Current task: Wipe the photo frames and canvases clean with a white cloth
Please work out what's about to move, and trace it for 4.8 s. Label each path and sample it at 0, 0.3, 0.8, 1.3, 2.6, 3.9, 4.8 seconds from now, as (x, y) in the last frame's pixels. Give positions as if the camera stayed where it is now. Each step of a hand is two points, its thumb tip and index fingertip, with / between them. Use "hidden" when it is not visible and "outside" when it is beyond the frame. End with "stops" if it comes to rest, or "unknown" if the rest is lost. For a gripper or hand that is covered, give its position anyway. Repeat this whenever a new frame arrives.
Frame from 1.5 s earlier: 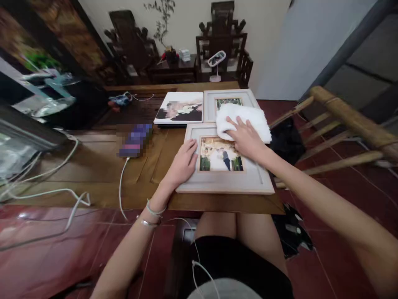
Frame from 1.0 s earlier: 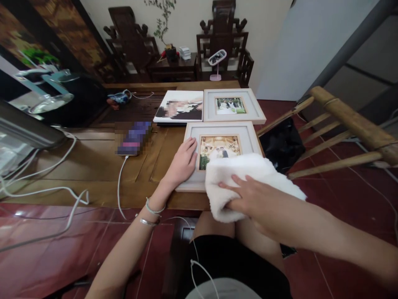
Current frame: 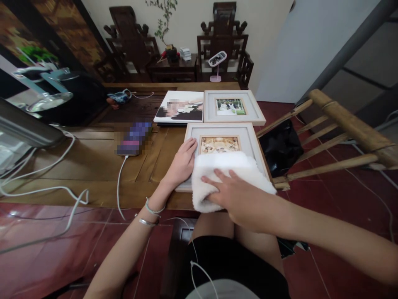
white fluffy cloth: (229, 177) (216, 155) (216, 167) (262, 168) (217, 119) (273, 150) (271, 155)
left hand: (194, 153)/(200, 142) (192, 146)/(196, 134) (186, 144)/(196, 136) (191, 152)/(200, 143) stops
right hand: (229, 201)/(208, 198) (207, 172)/(197, 172) (201, 188)/(195, 188) (245, 189)/(234, 190) (208, 135)/(204, 134) (269, 161)/(252, 161) (295, 170)/(266, 167)

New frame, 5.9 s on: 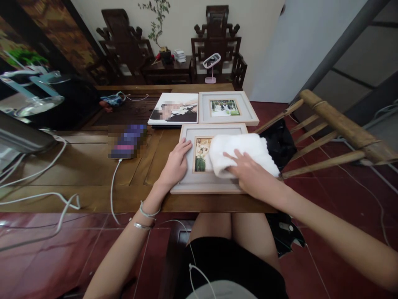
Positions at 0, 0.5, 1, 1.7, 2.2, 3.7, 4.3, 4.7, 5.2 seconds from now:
white fluffy cloth: (241, 155) (241, 141) (240, 153) (246, 176) (237, 125) (226, 177) (210, 136) (231, 167) (215, 167)
left hand: (185, 155)/(196, 145) (185, 154)/(195, 145) (191, 153)/(195, 144) (191, 153)/(195, 144) (190, 153)/(195, 145) (192, 152)/(196, 144) (185, 147)/(188, 132) (189, 147)/(195, 145) (187, 151)/(195, 144)
right hand: (244, 174)/(223, 168) (234, 157)/(224, 154) (234, 171)/(220, 167) (247, 197)/(226, 197) (238, 141)/(220, 134) (229, 200)/(208, 201) (194, 152)/(190, 152) (218, 186)/(214, 190) (198, 186)/(196, 189)

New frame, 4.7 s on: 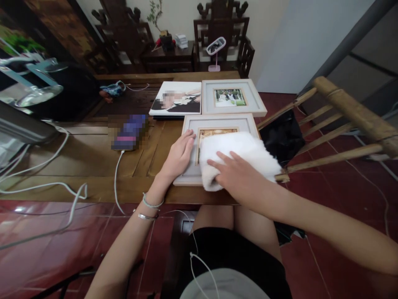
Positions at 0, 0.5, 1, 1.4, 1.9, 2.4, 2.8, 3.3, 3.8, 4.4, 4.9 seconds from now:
white fluffy cloth: (236, 159) (220, 160) (285, 156) (269, 125) (279, 159) (229, 102) (218, 112) (273, 128) (274, 147) (279, 166) (240, 116)
left hand: (193, 139)/(199, 137) (190, 143)/(198, 136) (195, 146)/(201, 140) (194, 146)/(200, 139) (190, 146)/(202, 139) (194, 147)/(201, 137) (192, 149)/(202, 138) (187, 151)/(202, 139) (187, 151)/(202, 139) (187, 147)/(197, 136) (190, 144)/(198, 137)
right hand: (223, 180)/(218, 183) (202, 178)/(200, 182) (278, 173)/(263, 176) (264, 139)/(247, 138) (281, 181)/(259, 182) (228, 126)/(214, 130) (212, 125)/(205, 128) (260, 143)/(250, 146) (268, 160)/(252, 161) (269, 182)/(254, 182) (236, 130)/(227, 131)

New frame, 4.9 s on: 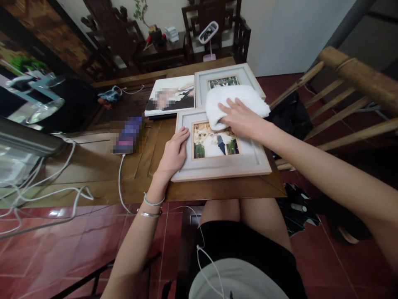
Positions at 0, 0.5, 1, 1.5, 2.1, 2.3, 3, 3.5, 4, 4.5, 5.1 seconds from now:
white fluffy cloth: (235, 105) (249, 163) (235, 102) (243, 160) (228, 117) (236, 146) (220, 115) (217, 146) (208, 130) (247, 145) (227, 152)
left hand: (186, 141)/(194, 133) (184, 143)/(195, 132) (185, 142)/(195, 133) (185, 142)/(194, 132) (186, 142)/(195, 132) (186, 142)/(195, 132) (187, 141)/(194, 132) (184, 136)/(189, 126) (177, 133)/(183, 121) (186, 142)/(192, 133) (185, 142)/(194, 134)
right hand: (233, 120)/(224, 123) (241, 185)/(232, 187) (228, 123)/(218, 121) (235, 178)/(225, 183) (224, 136)/(210, 136) (232, 166)/(215, 166) (216, 134)/(201, 133) (212, 166)/(198, 166) (197, 147)/(190, 148) (243, 168)/(226, 169) (226, 174)/(211, 180)

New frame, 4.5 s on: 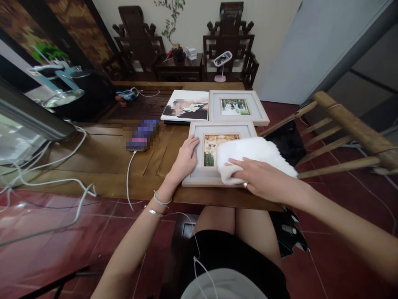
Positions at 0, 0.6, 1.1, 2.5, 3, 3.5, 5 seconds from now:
white fluffy cloth: (252, 160) (235, 164) (229, 165) (260, 129) (230, 122) (274, 145) (265, 138)
right hand: (247, 180)/(231, 179) (233, 183)/(218, 186) (227, 185)/(214, 189) (270, 147)/(249, 140) (222, 135)/(213, 135) (267, 158)/(250, 156) (263, 151)/(246, 148)

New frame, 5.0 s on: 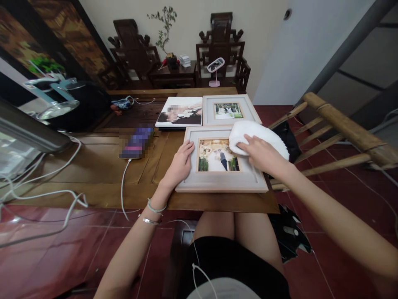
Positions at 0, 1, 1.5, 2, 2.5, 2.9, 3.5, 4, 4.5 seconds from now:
white fluffy cloth: (257, 140) (232, 136) (243, 138) (243, 162) (241, 144) (242, 170) (242, 154) (231, 148) (233, 158)
right hand: (257, 154)/(240, 151) (252, 152)/(228, 143) (241, 154)/(225, 152) (247, 179)/(221, 171) (236, 157)/(222, 154) (243, 188)/(222, 181) (242, 169)/(222, 167) (232, 162)/(213, 159) (233, 173)/(211, 172)

